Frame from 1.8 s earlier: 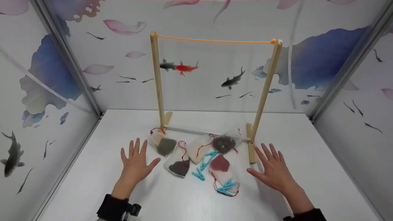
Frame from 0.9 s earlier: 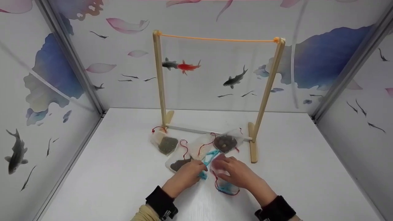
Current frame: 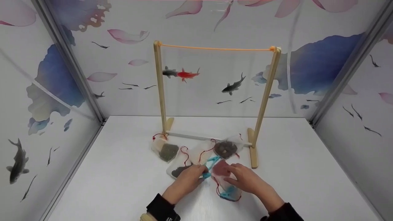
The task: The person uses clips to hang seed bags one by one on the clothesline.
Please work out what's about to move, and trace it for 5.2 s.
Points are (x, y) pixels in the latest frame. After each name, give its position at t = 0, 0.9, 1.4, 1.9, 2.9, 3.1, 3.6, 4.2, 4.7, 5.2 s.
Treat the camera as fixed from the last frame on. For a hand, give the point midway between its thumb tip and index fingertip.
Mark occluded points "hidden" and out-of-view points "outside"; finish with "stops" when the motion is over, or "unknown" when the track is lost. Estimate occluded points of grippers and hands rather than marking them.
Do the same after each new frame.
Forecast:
mesh bag of red seeds: (223, 174) (223, 174) (223, 174) (223, 174) (223, 171) (221, 167) (224, 171) (215, 148) (221, 112) (235, 90)
blue clip: (206, 175) (214, 162) (216, 163) (217, 163) (233, 154) (234, 153) (237, 149) (243, 124) (258, 76) (259, 49)
left hand: (209, 176) (216, 163) (217, 163) (218, 163) (231, 181) (228, 177) (223, 165) (217, 139) (227, 100) (239, 74)
right hand: (226, 176) (217, 168) (222, 168) (224, 167) (242, 159) (243, 158) (246, 154) (254, 129) (268, 80) (271, 51)

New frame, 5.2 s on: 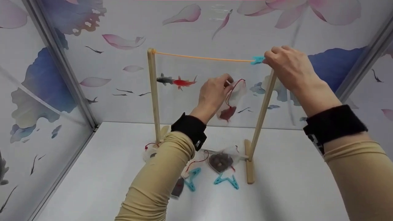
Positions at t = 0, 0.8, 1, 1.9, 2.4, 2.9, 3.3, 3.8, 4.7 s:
mesh bag of red seeds: (232, 102) (246, 90) (246, 93) stops
blue clip: (258, 60) (254, 69) stops
blue clip: (220, 180) (220, 180) (220, 180) (220, 180) (220, 180) (218, 180) (212, 185) (213, 187) (211, 188)
left hand: (236, 86) (243, 74) (243, 76) (232, 124) (216, 169) (216, 187) (213, 185) stops
right hand: (269, 63) (262, 69) (261, 70) (248, 96) (231, 161) (226, 184) (219, 190) stops

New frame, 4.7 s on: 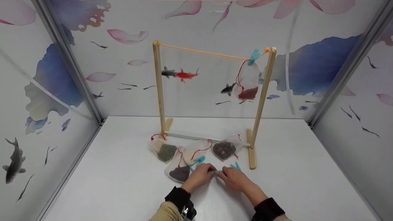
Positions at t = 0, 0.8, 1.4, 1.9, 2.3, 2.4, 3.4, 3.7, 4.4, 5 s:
mesh bag of fine dark seeds: (178, 168) (178, 168) (178, 168) (178, 168) (178, 168) (178, 168) (177, 168) (175, 169) (168, 161) (178, 138)
blue clip: (216, 174) (216, 173) (217, 175) (218, 175) (218, 174) (218, 173) (217, 164) (219, 160) (221, 136) (231, 94)
left hand: (217, 172) (217, 172) (217, 173) (218, 173) (213, 166) (209, 165) (172, 166) (173, 165) (172, 147) (188, 128)
right hand: (222, 174) (223, 178) (226, 178) (227, 178) (228, 178) (229, 178) (225, 170) (227, 167) (231, 141) (242, 101)

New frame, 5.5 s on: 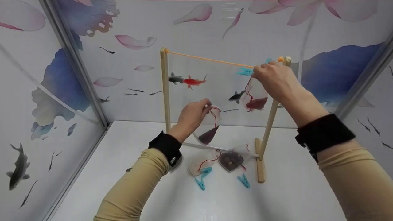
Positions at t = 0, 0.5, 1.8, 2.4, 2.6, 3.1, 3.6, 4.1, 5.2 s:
mesh bag of fine dark seeds: (208, 126) (219, 106) (234, 92) (233, 98) stops
blue clip: (200, 183) (200, 183) (200, 183) (200, 183) (200, 183) (200, 183) (203, 186) (205, 187) (210, 183)
left hand: (214, 109) (222, 88) (233, 80) (224, 110) (219, 127) (207, 171) (206, 187) (207, 187) (215, 185)
right hand: (259, 78) (260, 69) (250, 76) (249, 76) (248, 85) (231, 153) (219, 195) (219, 195) (223, 193)

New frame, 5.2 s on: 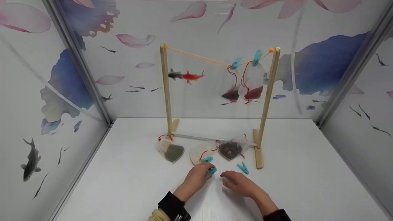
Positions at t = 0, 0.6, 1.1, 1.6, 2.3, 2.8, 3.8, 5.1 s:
mesh bag of green seeds: (171, 150) (171, 150) (171, 150) (171, 150) (171, 150) (171, 150) (171, 149) (184, 122)
blue clip: (211, 171) (216, 165) (216, 168) (218, 170) (217, 169) (220, 165) (224, 164) (225, 112)
left hand: (216, 172) (222, 165) (219, 165) (220, 167) (218, 166) (209, 158) (163, 148) (187, 115)
right hand: (224, 180) (222, 176) (225, 174) (225, 174) (223, 174) (229, 171) (233, 168) (235, 115)

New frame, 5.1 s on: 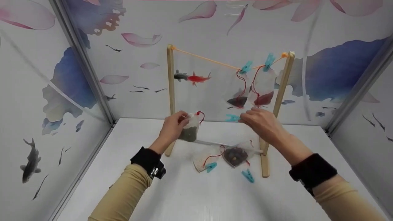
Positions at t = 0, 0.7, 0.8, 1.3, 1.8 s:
mesh bag of green seeds: (190, 128) (199, 96) (200, 95) (208, 85) (219, 86)
blue clip: (233, 118) (234, 67) (234, 66) (228, 68) (229, 72)
left hand: (192, 119) (204, 85) (205, 81) (212, 71) (225, 72)
right hand: (243, 122) (247, 72) (246, 69) (238, 70) (238, 72)

